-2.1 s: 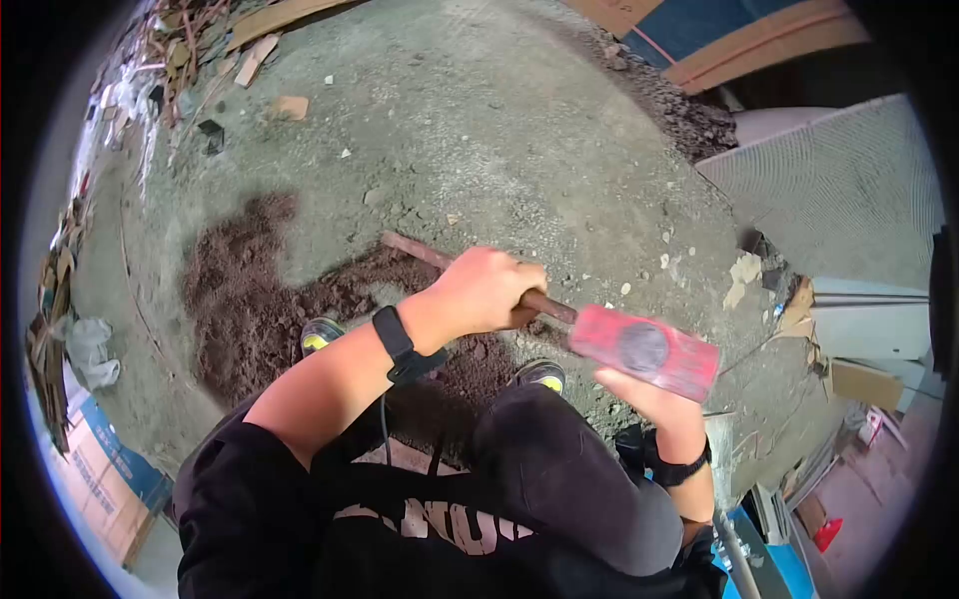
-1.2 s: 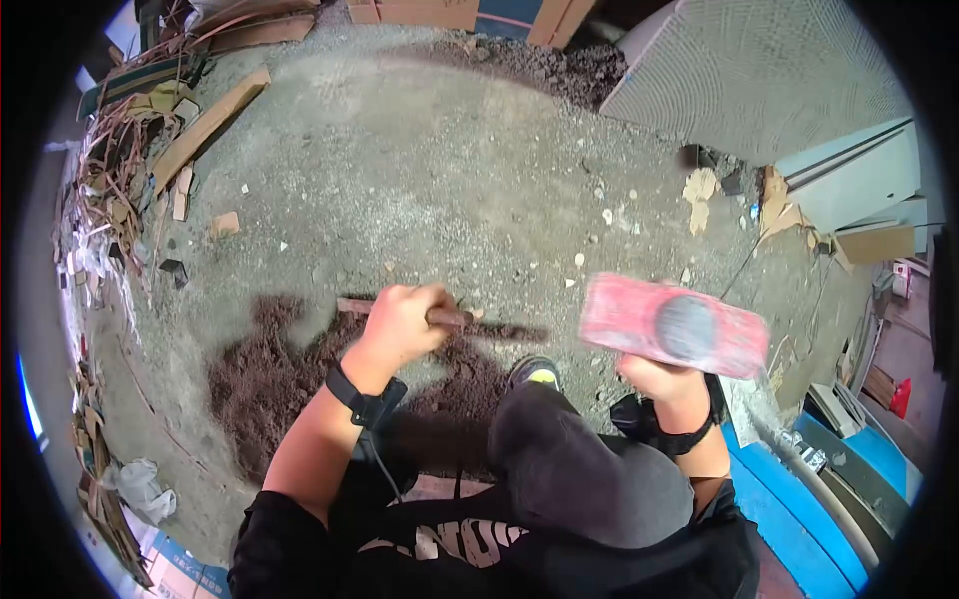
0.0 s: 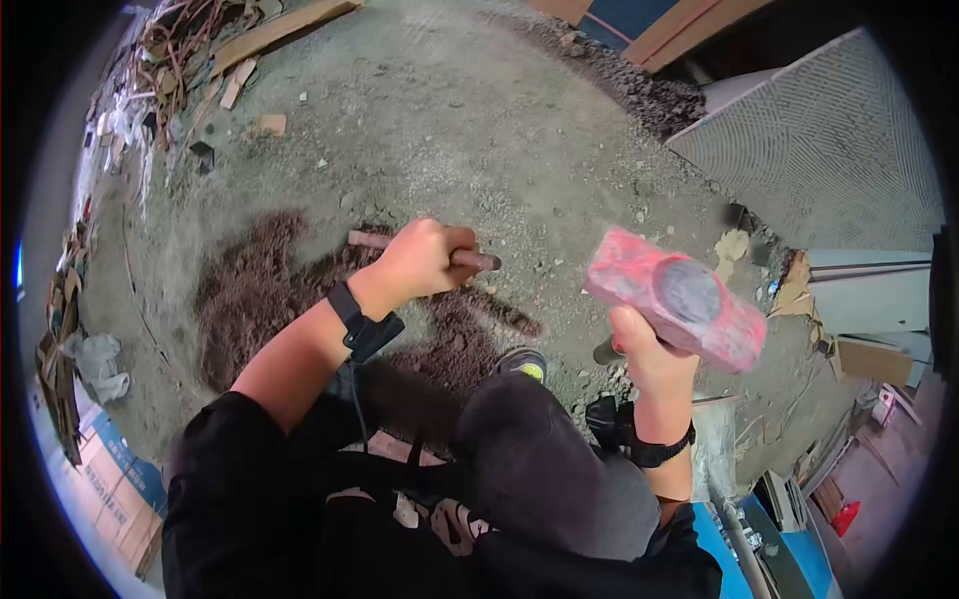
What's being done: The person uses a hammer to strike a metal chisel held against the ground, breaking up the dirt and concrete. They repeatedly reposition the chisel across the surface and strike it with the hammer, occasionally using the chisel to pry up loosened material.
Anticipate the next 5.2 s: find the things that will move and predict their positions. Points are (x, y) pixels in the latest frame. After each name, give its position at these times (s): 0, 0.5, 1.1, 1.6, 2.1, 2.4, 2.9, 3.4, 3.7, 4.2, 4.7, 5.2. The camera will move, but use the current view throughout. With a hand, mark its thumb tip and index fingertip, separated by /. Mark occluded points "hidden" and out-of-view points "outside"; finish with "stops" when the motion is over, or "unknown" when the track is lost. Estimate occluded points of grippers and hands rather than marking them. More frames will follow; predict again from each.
rusty metal chisel: (420, 250) (407, 254) (411, 255) (423, 247) (426, 246) (431, 249) (429, 248) (407, 297) (418, 300) (429, 295) (435, 292) (449, 268)
red-headed club hammer: (676, 299) (564, 289) (641, 300) (608, 297) (592, 269) (576, 269) (607, 284) (580, 287) (568, 272) (578, 279) (571, 260) (558, 257)
left hand: (461, 265)/(462, 256) (452, 282)/(456, 268) (457, 280)/(459, 270) (460, 263)/(459, 256) (470, 254)/(465, 248) (472, 262)/(473, 255) (481, 267)/(475, 260) (482, 321)/(473, 311) (484, 330)/(475, 323) (481, 346)/(471, 344) (466, 349)/(468, 343) (479, 323)/(478, 329)
right hand: (575, 304)/(581, 272) (526, 311)/(542, 272) (578, 310)/(594, 277) (536, 309)/(548, 273) (550, 279)/(561, 258) (537, 285)/(544, 262) (559, 299)/(569, 274) (552, 294)/(556, 292) (546, 279)/(551, 290) (565, 287)/(568, 298) (557, 276)/(567, 264) (546, 276)/(552, 259)

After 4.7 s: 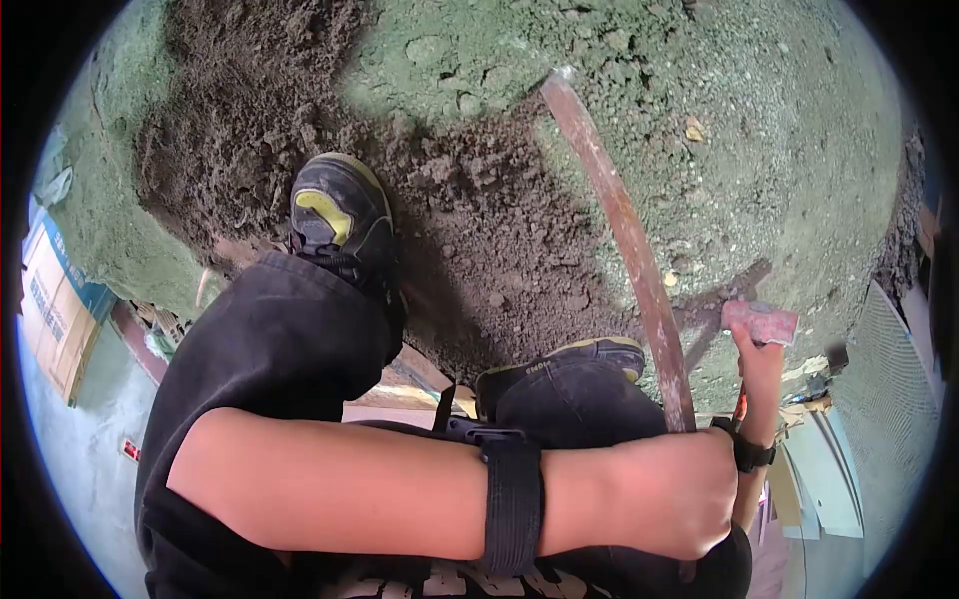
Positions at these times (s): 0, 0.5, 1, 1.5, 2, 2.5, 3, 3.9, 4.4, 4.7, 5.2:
rusty metal chisel: (652, 299) (699, 286) (697, 292) (691, 332) (694, 365) (715, 311) (781, 357) (774, 321) (774, 317) (764, 312) (770, 308)
red-headed club hammer: (758, 322) (759, 319) (758, 323) (757, 324) (759, 339) (760, 354) (797, 501) (819, 491) (813, 489) (811, 485) (809, 461)
left hand: (684, 511)/(686, 493) (731, 521)/(717, 505) (753, 468)/(768, 408) (714, 451)/(708, 440) (694, 427)/(708, 434) (708, 376)/(728, 371) (768, 380)/(777, 376) (768, 372)/(780, 360) (768, 387)/(779, 364) (762, 378)/(771, 368) (769, 367)/(776, 350)
right hand: (736, 325)/(747, 312) (734, 325)/(749, 306) (735, 325)/(742, 311) (739, 328)/(747, 312) (738, 337)/(748, 323) (742, 356)/(751, 341) (775, 513)/(808, 492) (805, 489)/(822, 461) (793, 455)/(804, 430) (798, 468)/(804, 437) (795, 460)/(810, 435)

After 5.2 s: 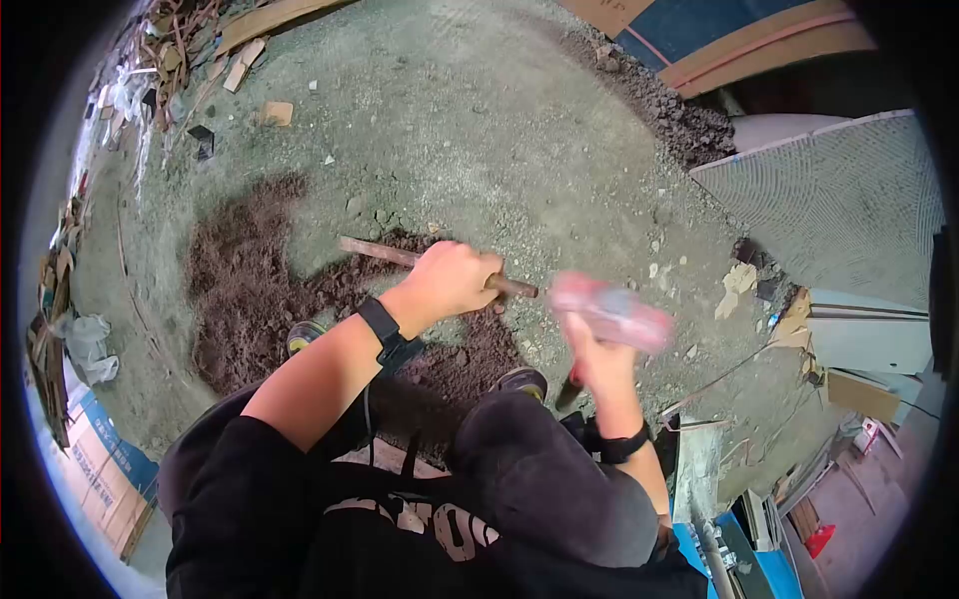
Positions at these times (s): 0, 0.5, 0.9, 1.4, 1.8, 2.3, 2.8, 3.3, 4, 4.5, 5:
rusty metal chisel: (437, 265) (443, 256) (444, 258) (450, 259) (444, 259) (443, 251) (446, 252) (438, 254) (424, 242) (420, 234) (400, 236)
red-headed club hammer: (610, 311) (609, 293) (629, 292) (687, 310) (614, 288) (618, 276) (688, 298) (584, 269) (566, 265) (664, 248) (541, 250)
left hand: (493, 290)/(486, 279) (489, 264)/(489, 257) (483, 265)/(481, 258) (485, 267)/(484, 263) (481, 269)/(474, 267) (489, 259)/(477, 252) (494, 261)/(482, 253) (489, 268)/(479, 257) (475, 250)/(465, 242) (464, 238)/(449, 235) (446, 242)/(432, 238)
right hand: (567, 317)/(586, 297) (571, 295)/(576, 272) (593, 306)/(599, 280) (651, 306)/(646, 280) (597, 304)/(597, 276) (586, 288)/(587, 264) (641, 291)/(638, 277) (552, 281)/(556, 265) (550, 271)/(554, 251) (605, 244)/(603, 225) (517, 269)/(524, 238)

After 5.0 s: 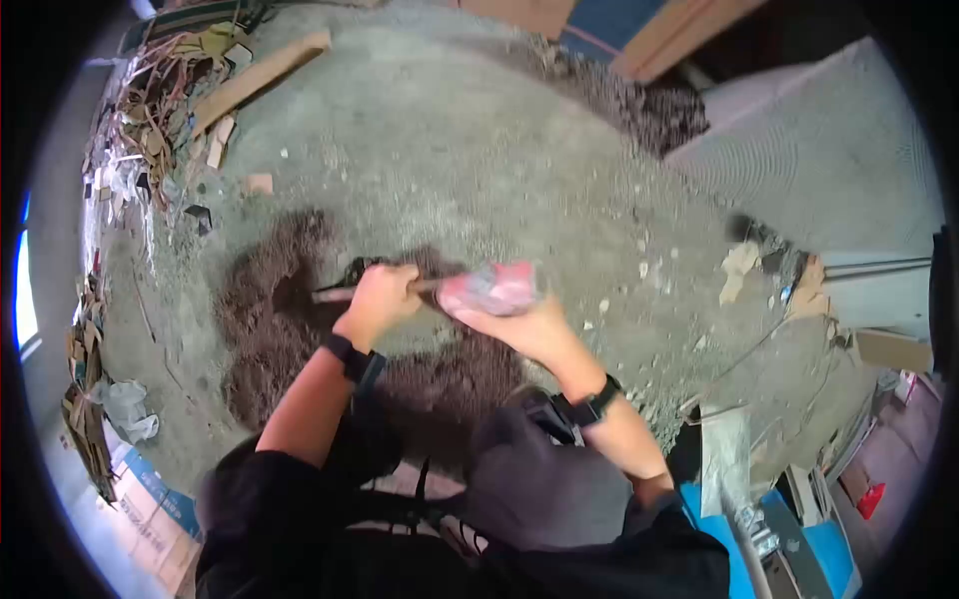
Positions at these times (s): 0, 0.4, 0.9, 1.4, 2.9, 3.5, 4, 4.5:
rusty metal chisel: (378, 289) (355, 288) (340, 302) (314, 289) (301, 281) (305, 289) (316, 297) (322, 293)
red-headed club hammer: (490, 291) (552, 253) (436, 279) (464, 260) hidden (348, 307) (382, 277) (467, 262)
left hand: (421, 287)/(407, 285) (391, 285)/(384, 280) (387, 300)/(376, 297) (353, 282)/(339, 280) (339, 280)/(323, 278) (334, 289)/(332, 284) (348, 303)/(347, 294) (359, 293)/(354, 288)
right hand: (468, 314)/(473, 282) (487, 273)/(489, 250) (417, 306)/(425, 285) (404, 287)/(410, 265) unknown

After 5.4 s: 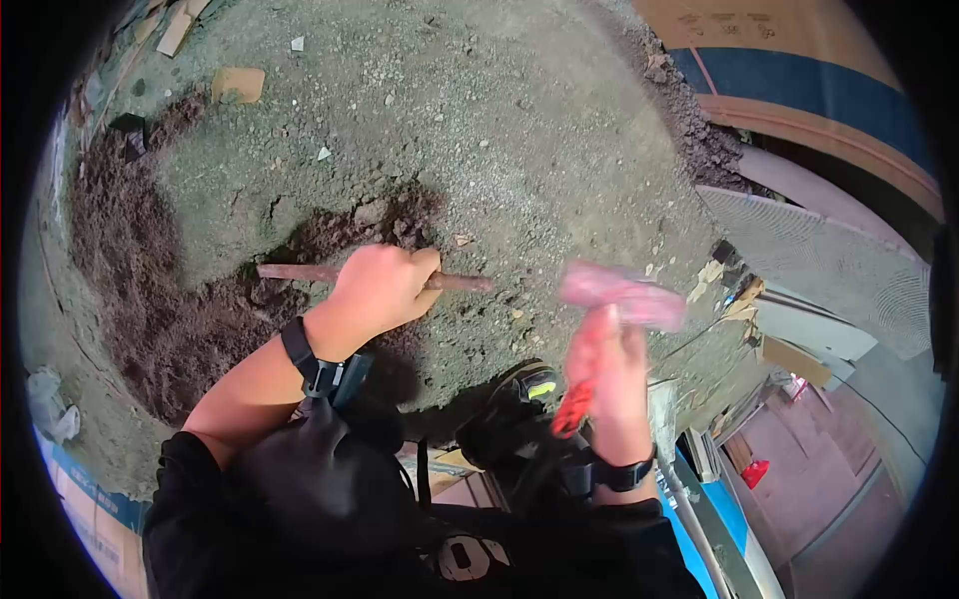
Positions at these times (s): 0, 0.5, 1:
red-headed club hammer: (622, 297) (550, 289) (607, 275)
left hand: (428, 287)/(420, 273) (416, 279)/(412, 265) (412, 281)/(397, 270)
right hand: (606, 302)/(593, 336) (529, 299)/(521, 325) (594, 280)/(584, 311)

